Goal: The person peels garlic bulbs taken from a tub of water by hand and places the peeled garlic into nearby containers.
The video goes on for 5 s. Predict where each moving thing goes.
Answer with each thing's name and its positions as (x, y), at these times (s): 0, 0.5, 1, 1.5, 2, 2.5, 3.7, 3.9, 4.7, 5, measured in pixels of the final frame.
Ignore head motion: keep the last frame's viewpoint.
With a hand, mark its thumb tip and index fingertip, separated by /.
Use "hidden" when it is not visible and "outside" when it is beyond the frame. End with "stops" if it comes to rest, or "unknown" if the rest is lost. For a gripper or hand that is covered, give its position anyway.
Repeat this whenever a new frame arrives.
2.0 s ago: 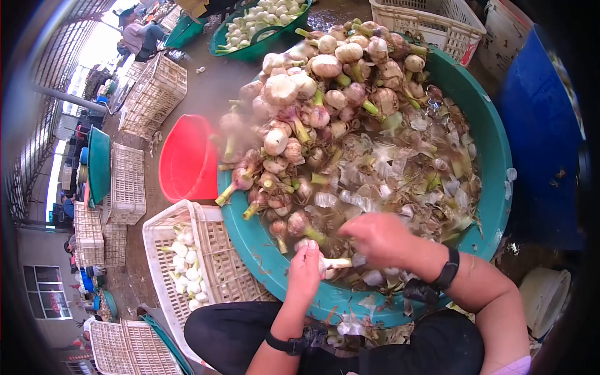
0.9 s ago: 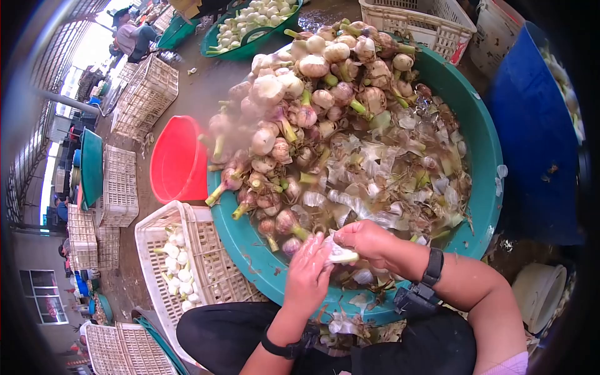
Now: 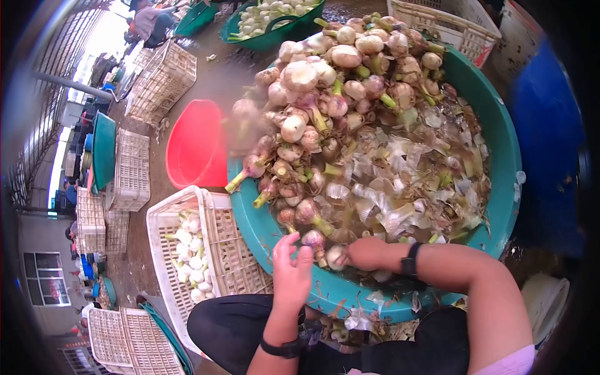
round white garlic bulb: (337, 257) (335, 247) (354, 247) (303, 234) (376, 217) hidden hidden hidden hidden hidden
purple-skinned garlic bulb: (314, 241) (314, 241) (314, 241) hidden hidden hidden (336, 250) (353, 246) (410, 170) hidden
large pinkish garlic bulb with green stem: (307, 211) (307, 211) (307, 211) (307, 211) (307, 211) (307, 211) (307, 211) (307, 211) (307, 211) (322, 214)
left hand: (295, 242)/(288, 233) (330, 235)/(340, 235) (357, 246)/(353, 230) (287, 232)/(299, 227) (275, 238)/(305, 226) (255, 242)/(269, 238) (326, 236)/(338, 222) (358, 253)/(345, 220) (250, 237)/(277, 219) (314, 244)/(294, 233)
right hand: (348, 260)/(352, 258) (351, 258)/(350, 252) (359, 237)/(355, 233) (402, 242)/(390, 241) (391, 186)/(361, 196) (305, 245)/(317, 251) (347, 246)/(347, 247) (362, 221)/(360, 228) (427, 137)/(377, 151) (324, 217)/(343, 214)

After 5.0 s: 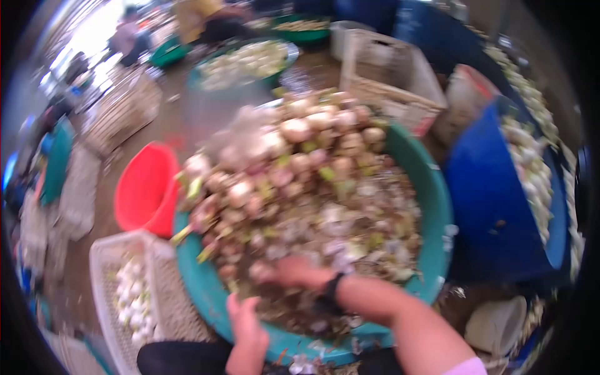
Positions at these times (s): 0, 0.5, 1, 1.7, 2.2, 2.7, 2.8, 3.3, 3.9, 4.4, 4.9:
large pinkish garlic bulb with green stem: (262, 272) (267, 294) (281, 307) (246, 280) (291, 296) (288, 316) (286, 319) (274, 313) outside outside outside
left hand: (255, 298)/(236, 288) (261, 291)/(267, 285) (279, 292)/(279, 282) (227, 283)/(235, 281) (280, 297)/(269, 290) (267, 303)/(266, 301) (267, 307)/(264, 304) (242, 288)/(272, 289) (240, 322)/(279, 330) outside (196, 350)/(230, 349)
right hand: (264, 275)/(281, 273) (292, 306)/(298, 305) (295, 298)/(292, 292) (337, 296)/(340, 287) (308, 297)/(306, 294) (309, 304)/(300, 293) (307, 313)/(300, 303) (339, 317)/(336, 285) outside/(322, 373) (253, 367)/(243, 362) outside

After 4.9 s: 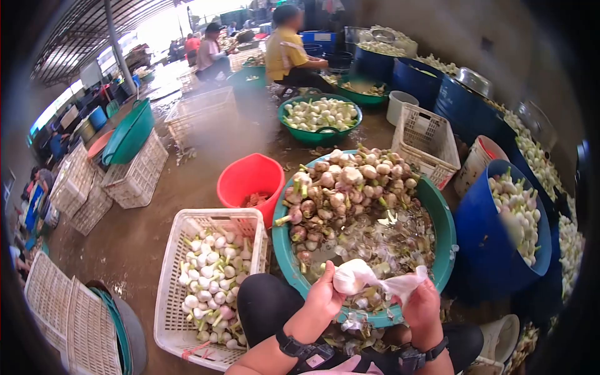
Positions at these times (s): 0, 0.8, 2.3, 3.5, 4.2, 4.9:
large pinkish garlic bulb with green stem: (351, 277) (329, 265) hidden hidden hidden hidden
bunch of wet garlic skins: hidden (392, 251) hidden (381, 255) (368, 306) (384, 338)
left hand: (330, 259)/(347, 262) (324, 259)/(330, 255) (223, 354)/(227, 345) (378, 233)/(370, 241) (371, 284)/(375, 294) (392, 340)/(397, 320)
right hand: (421, 278)/(408, 274) (393, 276)/(403, 277) (426, 231)/(418, 230) (385, 231)/(384, 241) (378, 288)/(367, 296) (399, 343)/(403, 340)

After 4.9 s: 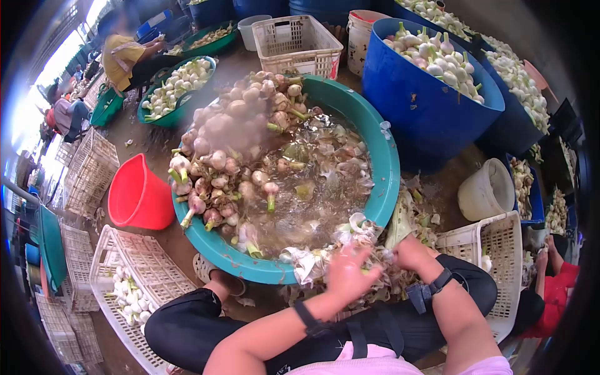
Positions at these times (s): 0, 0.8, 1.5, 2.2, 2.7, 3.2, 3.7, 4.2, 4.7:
bunch of wet garlic skins: (370, 267) (384, 263) (367, 270) (367, 270) (367, 270) hidden hidden hidden hidden
handful of garlic skins and stalks: hidden hidden (314, 233) (293, 240) (192, 252) hidden hidden hidden hidden
left hand: (379, 269)/(369, 244) (372, 281)/(372, 268) (294, 219)/(294, 226) (293, 238)/(298, 237) (177, 264)/(185, 251) (207, 267)/(190, 264) (240, 253)/(234, 250) (270, 238)/(270, 245) (277, 251)/(274, 227)
right hand: (391, 259)/(394, 252) (385, 247)/(387, 245) (339, 159)/(345, 153) (287, 230)/(286, 239) (199, 278)/(197, 268) (231, 257)/(235, 247) (310, 235)/(313, 224) (277, 264)/(281, 264) (281, 237)/(280, 239)

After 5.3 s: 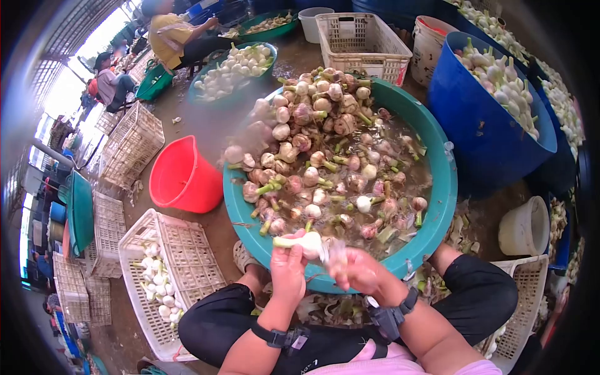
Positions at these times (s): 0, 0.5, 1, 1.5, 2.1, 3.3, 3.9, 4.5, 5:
white garlic bulb with long stem: (308, 245) (312, 282) (319, 270) (317, 267) (328, 251) (277, 254) (264, 259) hidden hidden
pale garlic bulb with thick green stem: hidden hidden hidden hidden hidden (326, 251) (326, 251) (324, 234) (298, 256)
left hand: (302, 243)/(300, 235) (299, 243)/(318, 242) (320, 255)/(325, 252) (318, 258)/(323, 245) (318, 258)/(314, 239) (261, 242)/(271, 245) (246, 246)/(257, 256) (251, 242)/(255, 239) (293, 245)/(302, 246)
right hand: (338, 257)/(332, 255) (325, 269)/(312, 254) (327, 266)/(330, 268) (324, 262)/(322, 275) (337, 240)/(326, 243) (317, 308)/(314, 303) (290, 282)/(299, 281) (327, 238)/(335, 239) (308, 256)/(308, 267)

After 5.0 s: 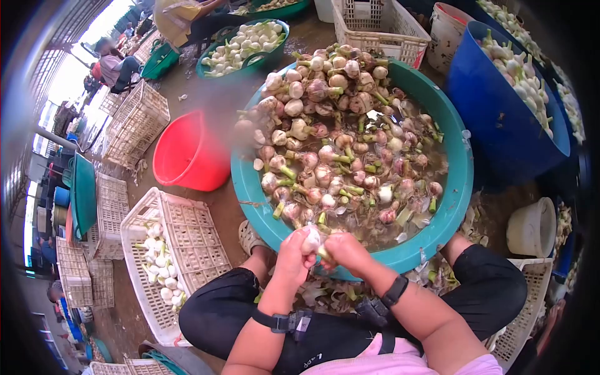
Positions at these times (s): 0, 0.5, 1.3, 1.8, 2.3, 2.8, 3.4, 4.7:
pale garlic bulb with thick green stem: (311, 240) (332, 238) (347, 223) hidden hidden hidden hidden hidden
small garlic bulb with short stem: hidden hidden hidden (326, 219) (315, 239) (320, 252) (290, 228) hidden
left hand: (306, 227)/(315, 229) (328, 252)/(327, 228) (296, 224)/(304, 226) (296, 225)/(294, 222) (319, 230)/(320, 235) (320, 229)/(327, 233) (276, 222)/(284, 220) (299, 221)/(308, 224)
right hand: (321, 240)/(321, 252) (337, 227)/(332, 234) (357, 200)/(339, 210) (329, 229)/(329, 225) (331, 258)/(332, 255) (325, 246)/(327, 241) (378, 232)/(359, 232) (322, 227)/(320, 215)

